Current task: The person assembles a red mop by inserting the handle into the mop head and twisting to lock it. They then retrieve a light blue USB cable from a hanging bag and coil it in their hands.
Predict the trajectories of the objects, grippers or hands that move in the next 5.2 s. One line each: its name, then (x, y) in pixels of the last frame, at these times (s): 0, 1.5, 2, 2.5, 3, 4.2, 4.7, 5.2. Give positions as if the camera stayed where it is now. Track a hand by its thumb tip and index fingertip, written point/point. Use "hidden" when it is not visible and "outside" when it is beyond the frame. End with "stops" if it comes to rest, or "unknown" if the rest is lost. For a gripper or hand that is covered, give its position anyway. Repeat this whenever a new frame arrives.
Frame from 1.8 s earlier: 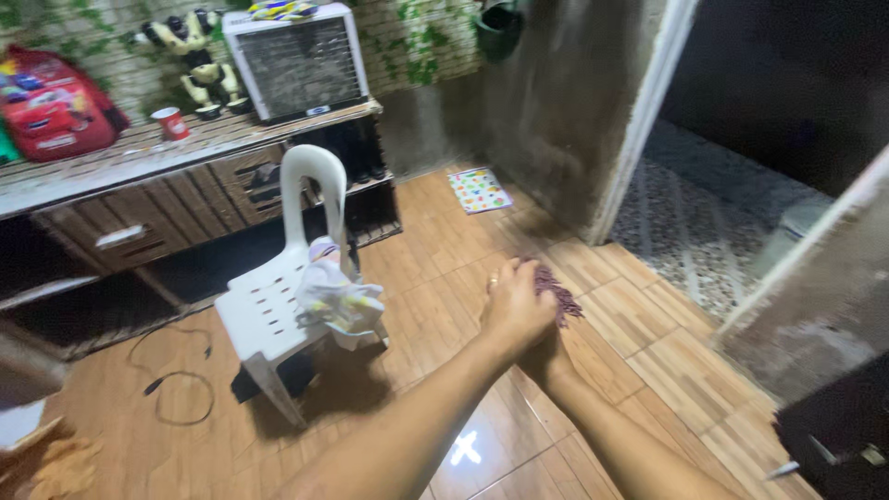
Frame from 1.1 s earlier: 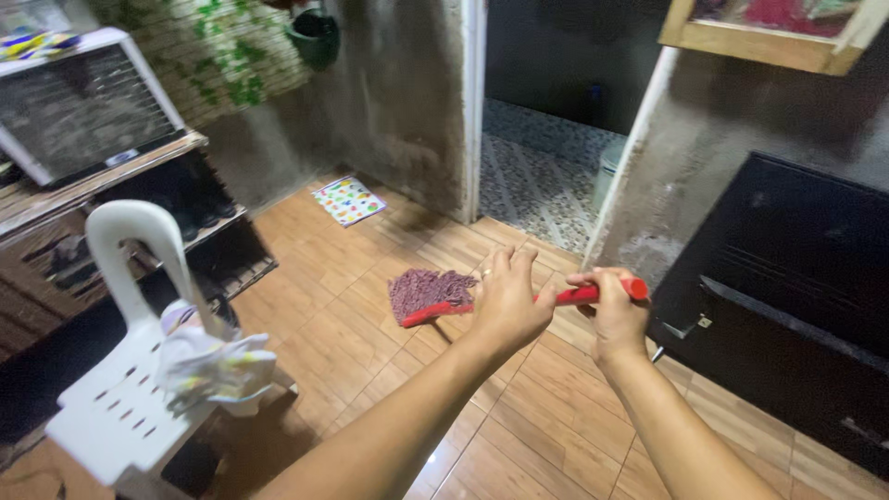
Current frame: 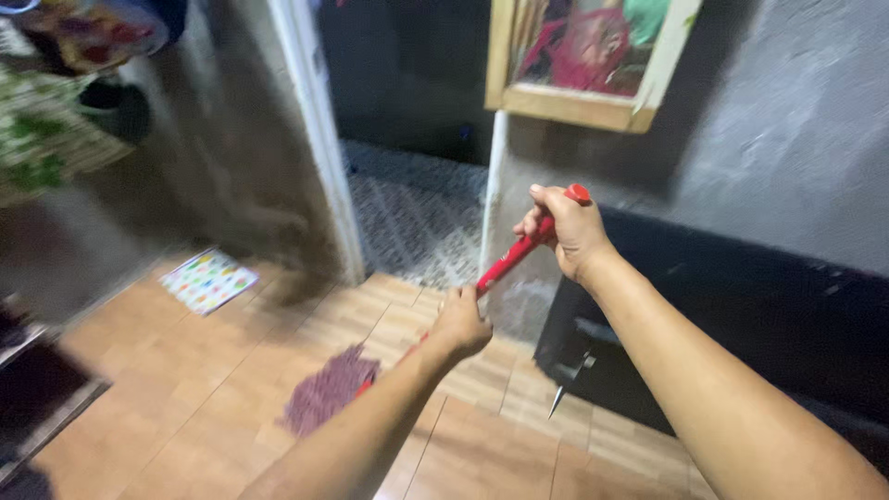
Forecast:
red-handled mop: (479, 287) (843, 157) (800, 153) (823, 185) (838, 172) (683, 219) (686, 216) (679, 213)
left hand: (486, 323)/(471, 290) (813, 237)/(749, 187) (797, 218)/(758, 157) (811, 236)/(774, 173) (814, 241)/(778, 179) (697, 241)/(650, 190) (697, 244)/(651, 193) (647, 248)/(600, 199)
right hand: (536, 191)/(539, 208) (785, 38)/(791, 54) (756, 108)/(779, 96) (772, 130)/(804, 113) (801, 111)/(783, 131) (641, 181)/(659, 173) (635, 187)/(665, 156) (602, 195)/(625, 166)

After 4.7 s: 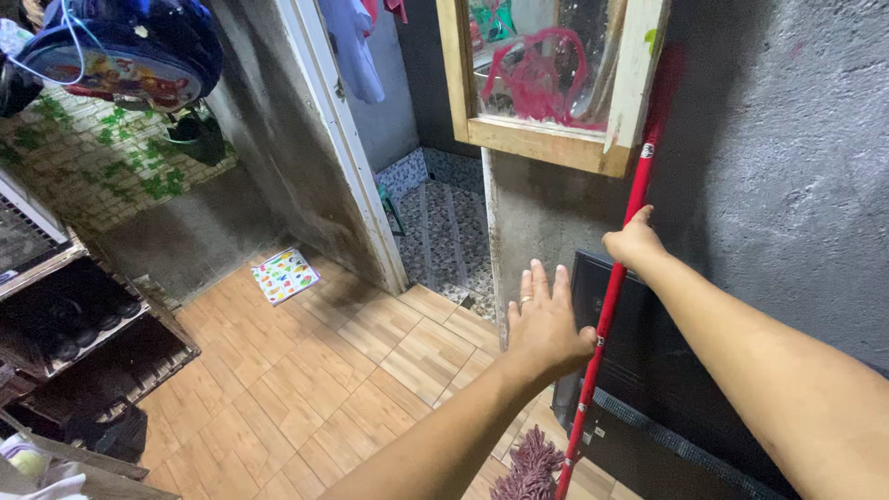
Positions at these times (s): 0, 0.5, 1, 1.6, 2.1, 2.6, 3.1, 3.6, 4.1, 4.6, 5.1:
red-handled mop: (611, 294) (574, 295) (574, 295) hidden hidden hidden hidden hidden hidden hidden hidden
light blue USB cable: (76, 72) (76, 72) (76, 72) (76, 72) (76, 72) (76, 72) (62, 45) (56, 12) (70, 46) (97, 65) (85, 37)
left hand: (590, 336)/(552, 266) (519, 332)/(484, 267) (370, 308)/(338, 259) (213, 227)/(173, 195) (159, 145)/(106, 120) (96, 102)/(58, 77) (53, 37)/(54, 43) (63, 40)/(48, 22) (51, 39)/(63, 46) (91, 36)/(110, 49) (100, 53)/(97, 38)
right hand: (608, 240)/(657, 206) (553, 249)/(592, 217) (364, 246)/(389, 214) (219, 195)/(222, 179) (140, 119)/(136, 117) (93, 34)/(94, 33) outside/(70, 4) (72, 15)/outside (57, 21)/(67, 27) (96, 62)/(87, 62) (99, 13)/(95, 21)

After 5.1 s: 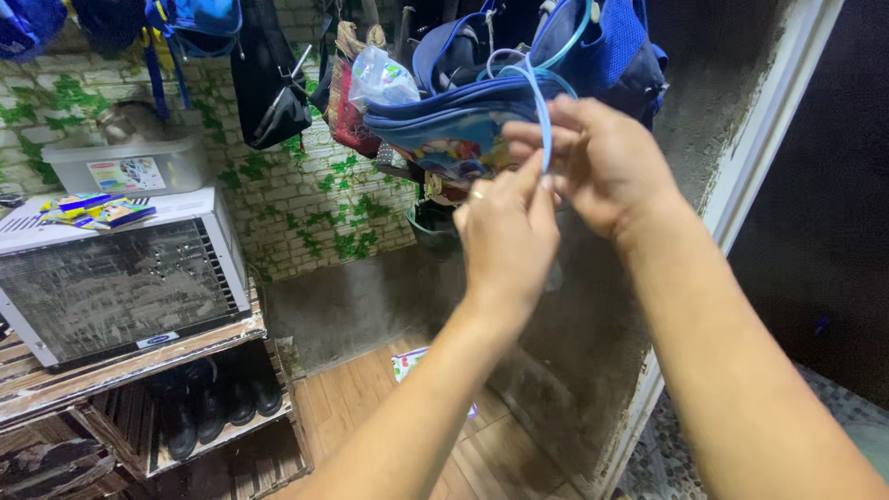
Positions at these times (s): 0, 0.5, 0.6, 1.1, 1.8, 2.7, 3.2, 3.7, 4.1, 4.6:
light blue USB cable: (546, 153) (580, 273) (566, 175) (577, 190) (621, 314) (588, 272) (611, 293) (679, 276) (692, 302) (707, 231)
left hand: (546, 182)/(547, 152) (542, 128)/(548, 165) (554, 110)/(561, 150) (586, 194)/(586, 207) (530, 183)/(533, 199) (592, 176)/(598, 174) (596, 176)/(597, 179) (667, 266)/(666, 269) (685, 241)/(686, 283) (692, 236)/(668, 257)
right hand: (567, 107)/(543, 116) (583, 147)/(565, 173) (571, 173)/(558, 207) (603, 136)/(567, 161) (608, 200)/(576, 208) (615, 191)/(600, 183) (612, 210)/(583, 224) (728, 238)/(703, 252) (762, 257)/(738, 273) (718, 252)/(703, 268)

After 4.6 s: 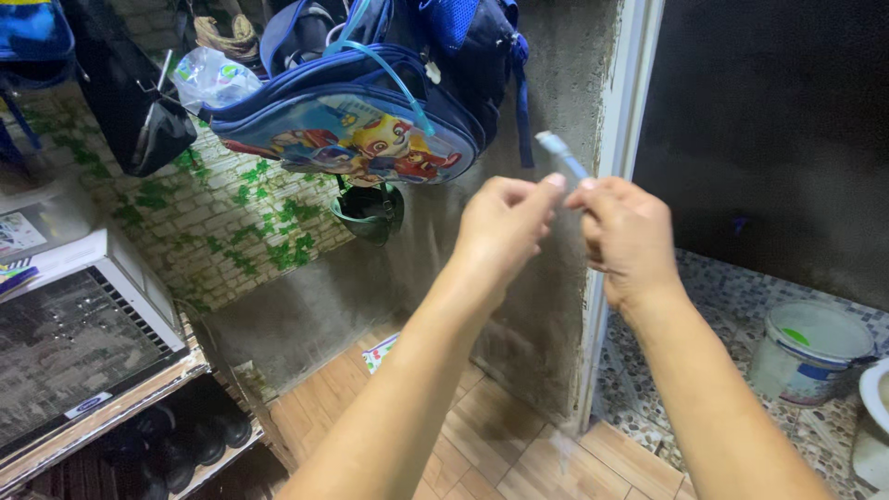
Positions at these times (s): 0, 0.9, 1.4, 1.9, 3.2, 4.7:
light blue USB cable: (576, 169) (526, 242) (528, 237) (522, 195) (479, 227) (534, 224)
left hand: (559, 179)/(548, 203) (526, 218)/(532, 228) (522, 225)/(528, 260) (483, 195)/(498, 218) (466, 197)/(484, 199) (520, 220)/(528, 271)
right hand: (588, 188)/(578, 207) (546, 240)/(545, 236) (543, 233)/(549, 226) (554, 202)/(553, 209) (510, 266)/(491, 269) (539, 226)/(544, 200)

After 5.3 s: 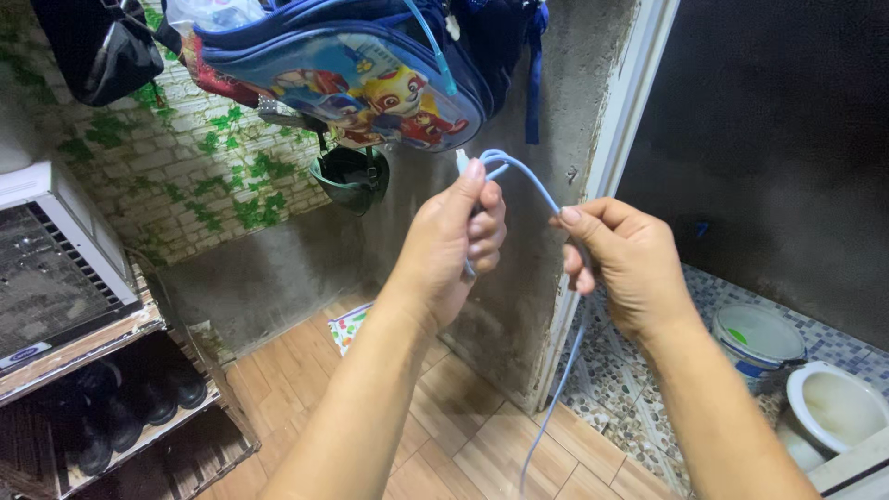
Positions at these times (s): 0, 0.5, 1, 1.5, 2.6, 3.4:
light blue USB cable: (507, 167) (520, 200) (474, 198) (463, 188) (485, 191) (447, 189)
left hand: (473, 166)/(489, 205) (528, 209)/(546, 202) (486, 190)/(496, 186) (470, 189)/(485, 201) (483, 191)/(490, 224) (467, 174)/(486, 209)
right hand: (567, 210)/(557, 223) (540, 208)/(533, 228) (520, 247)/(512, 233) (534, 250)/(536, 241) (570, 215)/(572, 219) (527, 251)/(528, 253)

